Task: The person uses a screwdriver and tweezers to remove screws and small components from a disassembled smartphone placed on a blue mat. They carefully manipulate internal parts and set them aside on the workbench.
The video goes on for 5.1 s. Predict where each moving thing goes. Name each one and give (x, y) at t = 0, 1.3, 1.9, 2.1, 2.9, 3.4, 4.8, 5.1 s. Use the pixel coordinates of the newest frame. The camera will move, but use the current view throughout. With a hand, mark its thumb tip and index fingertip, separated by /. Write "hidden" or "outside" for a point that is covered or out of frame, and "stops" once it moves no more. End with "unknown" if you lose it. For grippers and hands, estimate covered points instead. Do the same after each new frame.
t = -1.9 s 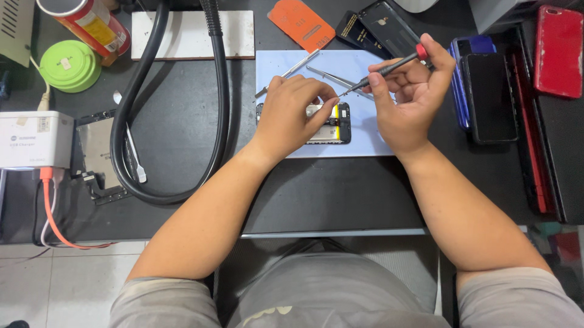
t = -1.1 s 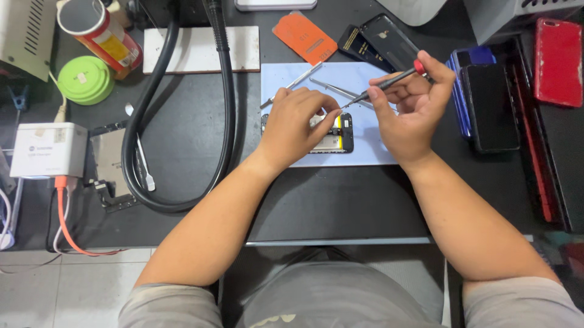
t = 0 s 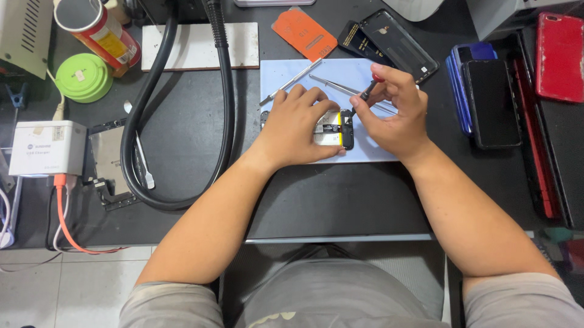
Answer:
black precision screwdriver with red cap: (366, 93) (358, 97) (359, 97) (359, 93) (355, 97) (358, 95) (371, 88) (371, 89)
left hand: (340, 155)/(334, 110) (340, 154)/(333, 109) (315, 90)/(321, 72) (320, 93)/(318, 77) (337, 150)/(330, 105) (341, 145)/(330, 105) (342, 114)/(332, 110) (341, 113)/(332, 109)
right hand: (353, 98)/(376, 67) (353, 106)/(363, 78) (353, 109)/(364, 77) (350, 107)/(361, 73) (352, 110)/(359, 75) (353, 108)/(364, 70) (358, 99)/(395, 65) (358, 99)/(395, 68)

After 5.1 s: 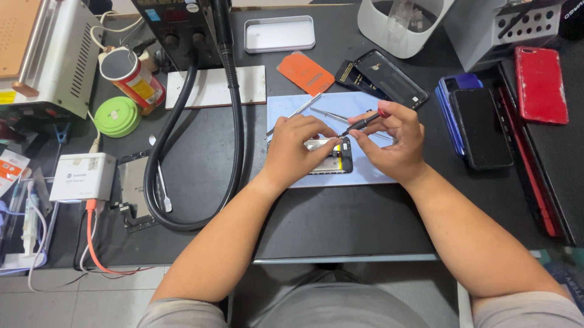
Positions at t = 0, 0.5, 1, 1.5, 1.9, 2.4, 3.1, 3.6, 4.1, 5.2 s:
black precision screwdriver with red cap: (362, 123) (363, 123) (365, 124) (368, 123) (368, 124) (376, 113) (374, 111) (373, 113) (372, 117) (363, 128)
left hand: (339, 145)/(331, 141) (339, 145)/(333, 139) (335, 140)/(332, 138) (336, 139)/(333, 139) (339, 145)/(329, 142) (337, 141)/(328, 140) (336, 140)/(329, 139) (334, 143)/(328, 141) (344, 172)/(328, 126) (336, 172)/(334, 141)
right hand: (353, 132)/(379, 104) (353, 132)/(379, 107) (354, 132)/(383, 105) (356, 132)/(387, 105) (359, 130)/(391, 104) (366, 122)/(407, 89) (366, 121)/(402, 87) (362, 122)/(399, 91) (364, 124)/(398, 94) (356, 128)/(375, 104)

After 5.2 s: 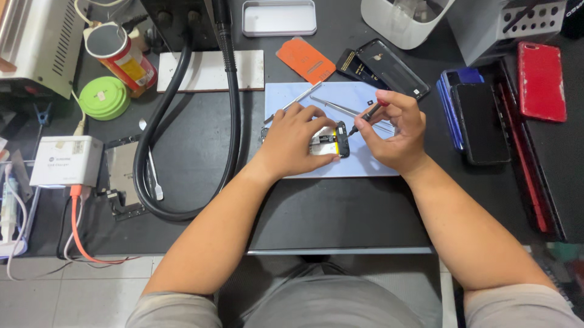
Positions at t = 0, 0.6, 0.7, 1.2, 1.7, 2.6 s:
black precision screwdriver with red cap: (365, 118) (358, 116) (358, 117) (355, 118) (354, 120) (350, 121)
right hand: (358, 119)/(380, 94) (349, 124)/(365, 96) (348, 125)/(362, 97) (350, 127)/(359, 99) (357, 124)/(360, 99) (349, 132)/(354, 104)

